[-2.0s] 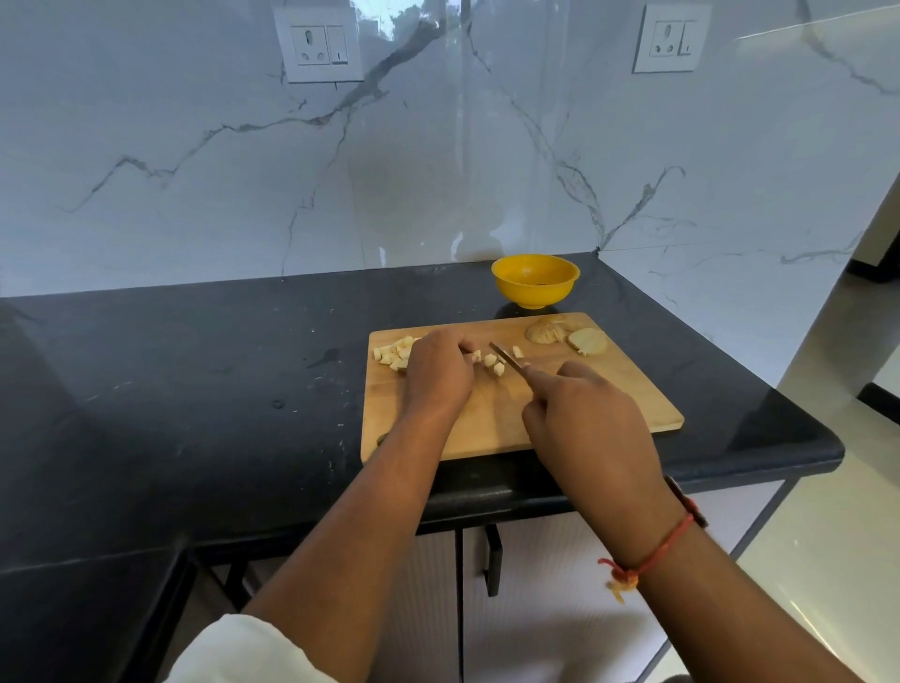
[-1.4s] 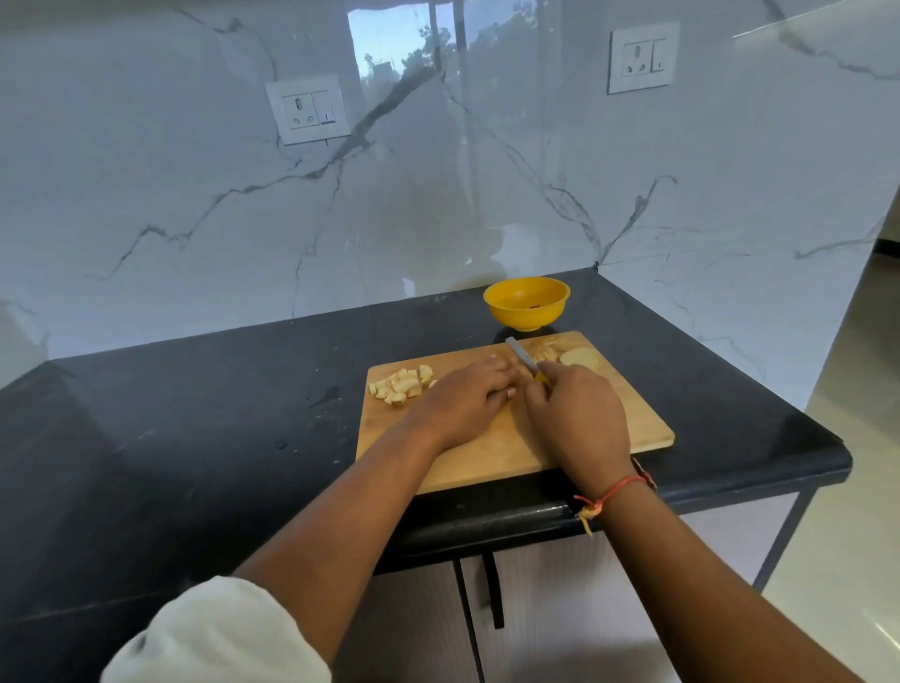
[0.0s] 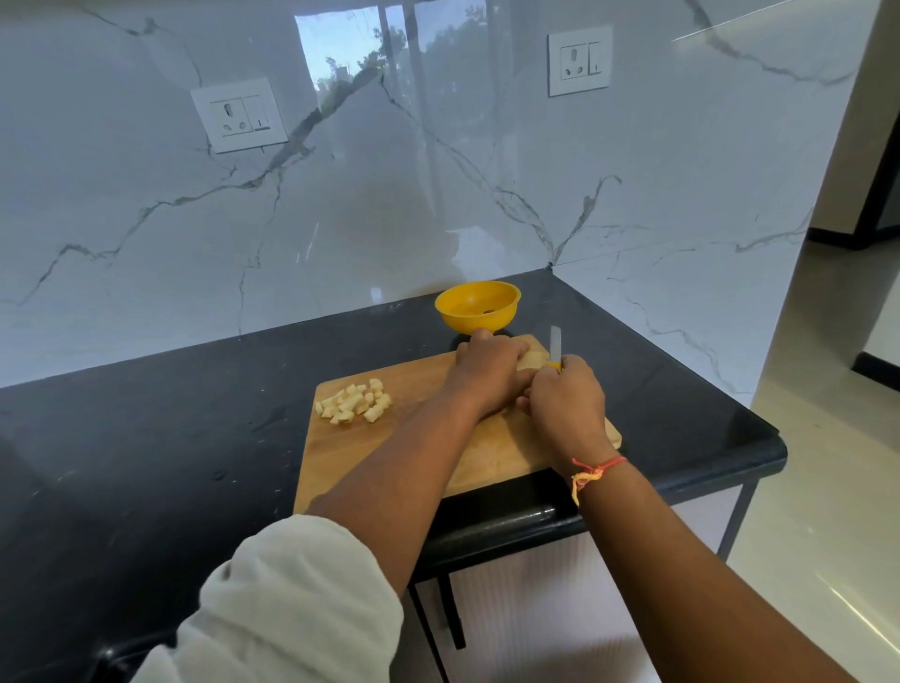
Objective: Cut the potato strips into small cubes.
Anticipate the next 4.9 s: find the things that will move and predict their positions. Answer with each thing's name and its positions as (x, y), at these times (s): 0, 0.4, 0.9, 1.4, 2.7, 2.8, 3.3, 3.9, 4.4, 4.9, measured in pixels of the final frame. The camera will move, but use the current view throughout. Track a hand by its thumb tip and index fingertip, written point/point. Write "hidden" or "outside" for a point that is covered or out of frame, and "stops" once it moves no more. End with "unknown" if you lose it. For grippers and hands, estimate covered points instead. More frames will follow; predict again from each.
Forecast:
small knife with yellow handle: (555, 363) (555, 362) (564, 359) (566, 359) (466, 414) (465, 416) (459, 417) (474, 410) (454, 417) (471, 419)
pale potato strip: hidden hidden hidden (548, 359) (439, 402) (439, 403) (439, 405) (437, 402) stops
left hand: (533, 371)/(519, 372) (540, 368)/(530, 366) (553, 364)/(554, 357) (539, 358)/(537, 370) (433, 398)/(440, 393) (434, 398)/(441, 395) (437, 399)/(443, 398) (431, 400)/(438, 398) (430, 401)/(439, 400) (428, 399)/(429, 392)
right hand: (550, 372)/(540, 371) (545, 370)/(538, 366) (556, 369)/(550, 359) (554, 368)/(549, 359) (463, 418)/(457, 388) (463, 421)/(456, 389) (460, 420)/(451, 395) (480, 419)/(465, 383) (453, 418)/(441, 408) (478, 431)/(462, 395)

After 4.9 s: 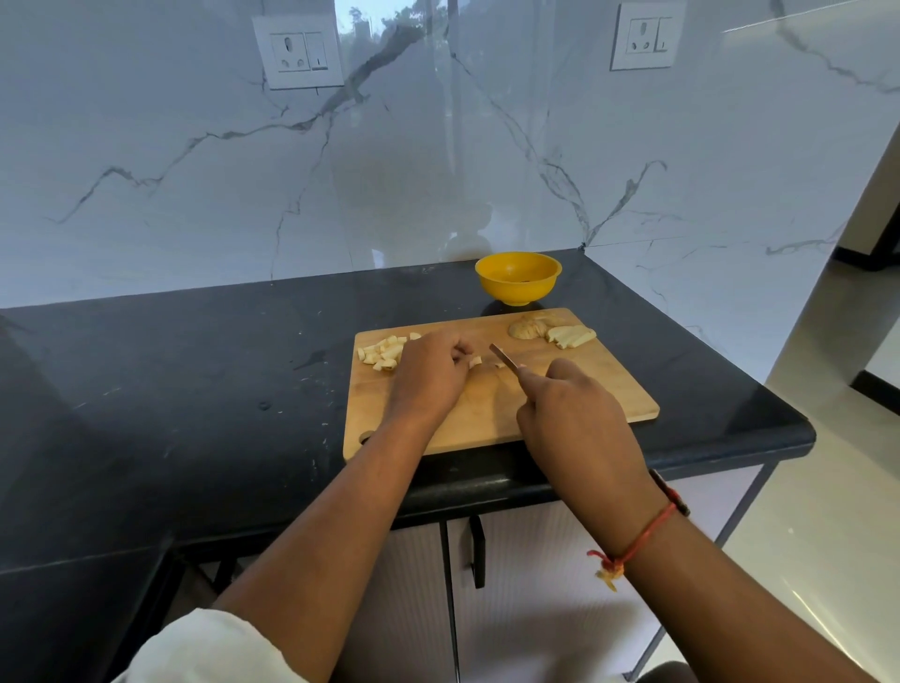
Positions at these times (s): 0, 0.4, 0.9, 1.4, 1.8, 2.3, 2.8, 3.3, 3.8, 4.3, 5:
small knife with yellow handle: (520, 375) (499, 376) (498, 383) (532, 364) (539, 343) (549, 346) (604, 334) (602, 334) (597, 334) (581, 335) (564, 339)
pale potato strip: hidden hidden hidden hidden hidden hidden hidden hidden (540, 328) (521, 337) (459, 338)
pale potato strip: hidden hidden hidden hidden hidden hidden hidden hidden (540, 333) (521, 342) (457, 347)
left hand: (470, 356)/(472, 349) (471, 356)/(460, 343) (466, 354)/(458, 342) (470, 352)/(477, 339) (493, 364)/(515, 360) (438, 350)/(445, 366) (556, 335)/(551, 323) (552, 341)/(547, 336) (532, 334)/(536, 328) (505, 342)/(513, 343) (451, 338)/(445, 347)
right hand: (528, 386)/(513, 352) (505, 384)/(491, 358) (504, 387)/(490, 374) (545, 371)/(522, 350) (538, 346)/(541, 325) (555, 346)/(548, 344) (609, 344)/(591, 338) (606, 339)/(596, 329) (602, 338)/(597, 326) (585, 341)/(576, 339) (566, 342)/(563, 334)

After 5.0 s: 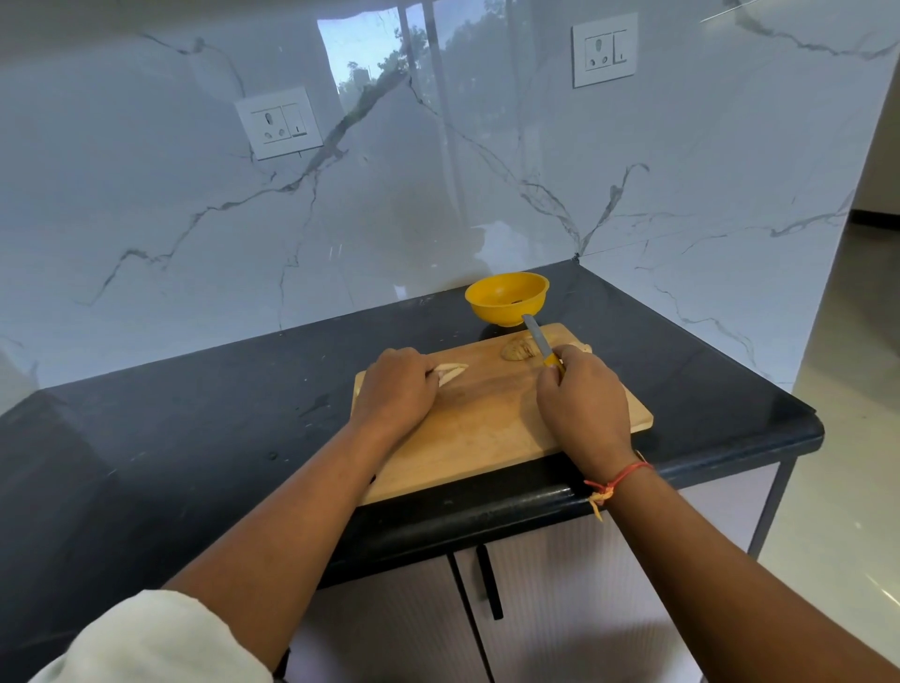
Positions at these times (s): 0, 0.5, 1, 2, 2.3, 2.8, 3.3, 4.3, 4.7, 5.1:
small knife with yellow handle: (550, 358) (548, 359) (548, 359) (548, 360) (545, 362) (515, 380) (507, 388) (508, 386) (489, 389) (508, 393)
pale potato strip: (450, 368) (459, 378) (469, 382) (472, 382) (466, 384) (475, 374) (464, 377) (453, 376) (444, 378) (443, 378)
pale potato strip: (449, 377) (454, 384) (458, 391) (466, 404) stops
left hand: (441, 369)/(439, 378) (459, 383)/(460, 373) (459, 385)/(463, 389) (471, 390)/(463, 389) (454, 382)/(465, 381) (474, 374)/(483, 376) (473, 374)/(480, 370) (467, 373)/(470, 361) (468, 374)/(459, 359) (463, 369)/(457, 358)
right hand: (551, 361)/(549, 352) (551, 361)/(548, 355) (550, 360)/(547, 354) (547, 360)/(545, 357) (544, 361)/(540, 354) (506, 378)/(503, 363) (494, 377)/(492, 374) (503, 382)/(493, 366) (489, 388)/(480, 381) (517, 401)/(499, 377)

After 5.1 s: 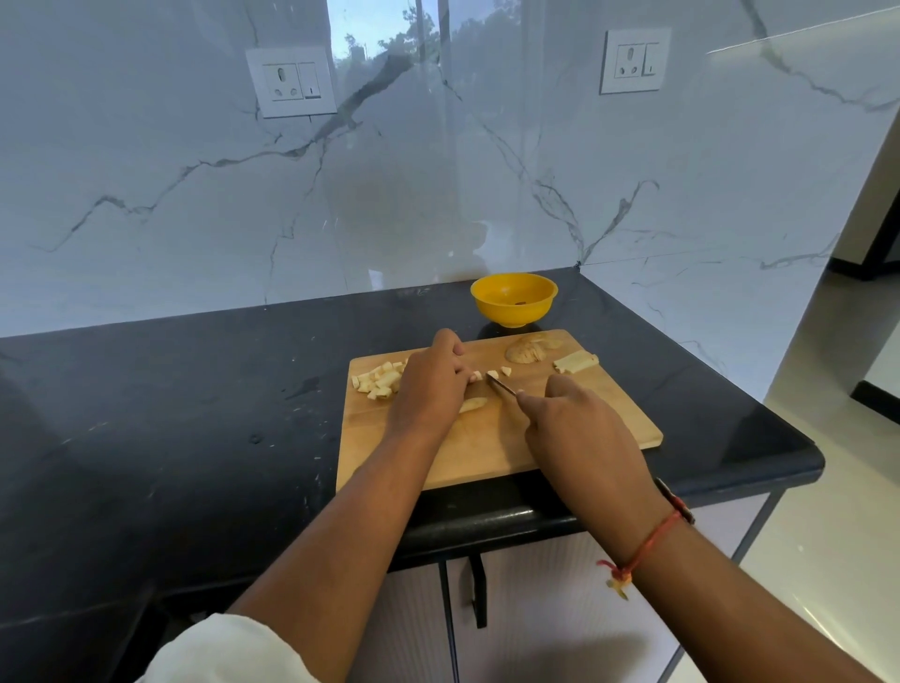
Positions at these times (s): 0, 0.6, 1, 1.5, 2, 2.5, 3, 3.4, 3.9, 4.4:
small knife with yellow handle: (519, 397) (496, 392) (507, 399) (546, 388) (504, 397) (506, 394) (529, 400) (512, 400) (516, 409) (509, 401)
pale potato strip: (471, 404) (471, 404) (471, 404) (471, 404) (460, 404) (476, 391) (484, 384) stops
left hand: (469, 366)/(464, 355) (466, 367)/(459, 353) (466, 365)/(460, 350) (469, 353)/(469, 347) (462, 395)/(458, 399) (476, 389)/(482, 392) (482, 380)/(483, 389) (476, 381)/(486, 392) (478, 377)/(484, 379) (471, 377)/(475, 366)
right hand: (528, 406)/(510, 379) (499, 389)/(486, 385) (514, 402)/(500, 381) (554, 392)/(539, 377) (500, 397)/(495, 390) (507, 394)/(499, 385) (530, 404)/(522, 379) (513, 398)/(505, 388) (514, 427)/(509, 404) (513, 404)/(501, 392)

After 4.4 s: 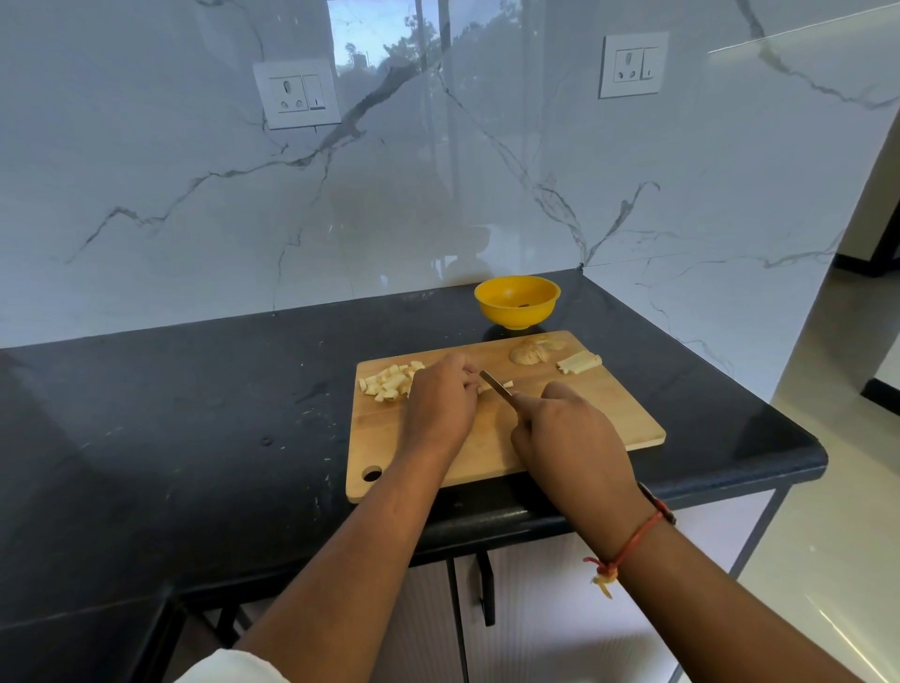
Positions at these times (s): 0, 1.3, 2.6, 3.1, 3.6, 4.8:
small knife with yellow handle: (513, 401) (553, 380) (605, 364) (601, 363) (565, 376) (555, 382)
pale potato strip: hidden hidden (571, 362) (564, 352) (506, 377) (472, 371)
pale potato strip: hidden hidden hidden (563, 348) (505, 371) (465, 364)
left hand: (476, 378)/(479, 368) (507, 385)/(527, 372) (573, 361)/(565, 358) (556, 345)/(552, 354) (497, 374)/(494, 378) (459, 360)/(463, 368)
right hand: (517, 405)/(504, 393) (549, 382)/(548, 366) (603, 368)/(588, 381) (606, 369)/(592, 375) (568, 375)/(563, 370) (559, 379)/(556, 370)

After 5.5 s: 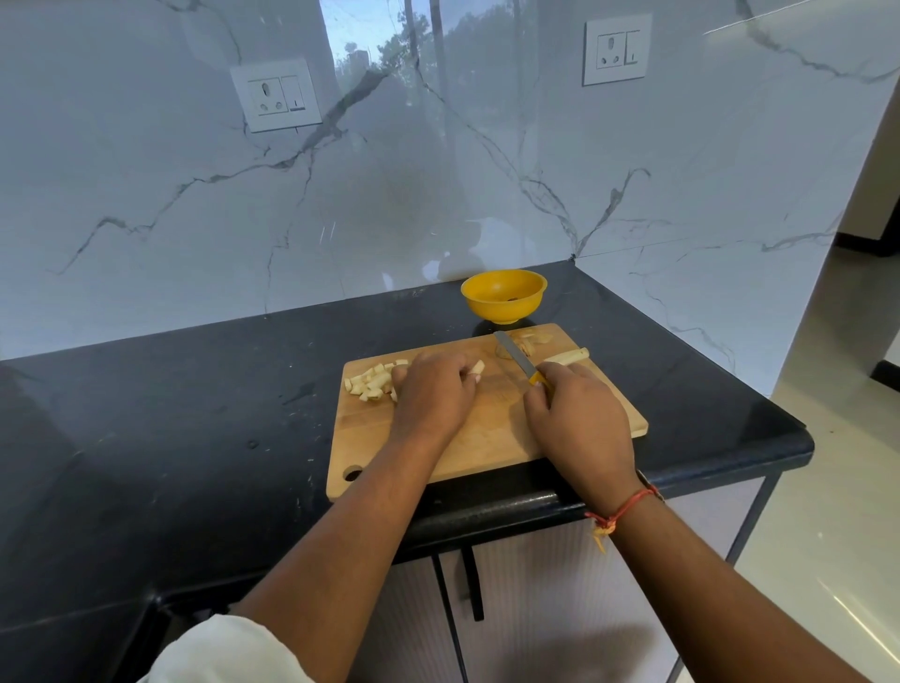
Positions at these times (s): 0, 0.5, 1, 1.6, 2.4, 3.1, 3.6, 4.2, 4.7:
small knife with yellow handle: (534, 376) (518, 390) (498, 383) (507, 382) (508, 396) (501, 411) (529, 371) (520, 382) (521, 381)
left hand: (474, 367)/(477, 367) (472, 370)/(485, 371) (475, 372)/(484, 375) (466, 375)/(471, 367) (460, 371)/(461, 359) (451, 368)/(449, 357) (493, 379)/(515, 369) (425, 381)/(439, 392) (447, 361)/(449, 368)
right hand: (536, 373)/(538, 357) (516, 389)/(514, 388) (499, 381)/(491, 372) (519, 391)/(503, 375) (512, 403)/(497, 382) (503, 408)/(489, 399) (518, 367)/(522, 348) (517, 381)/(513, 363) (518, 380)/(513, 367)

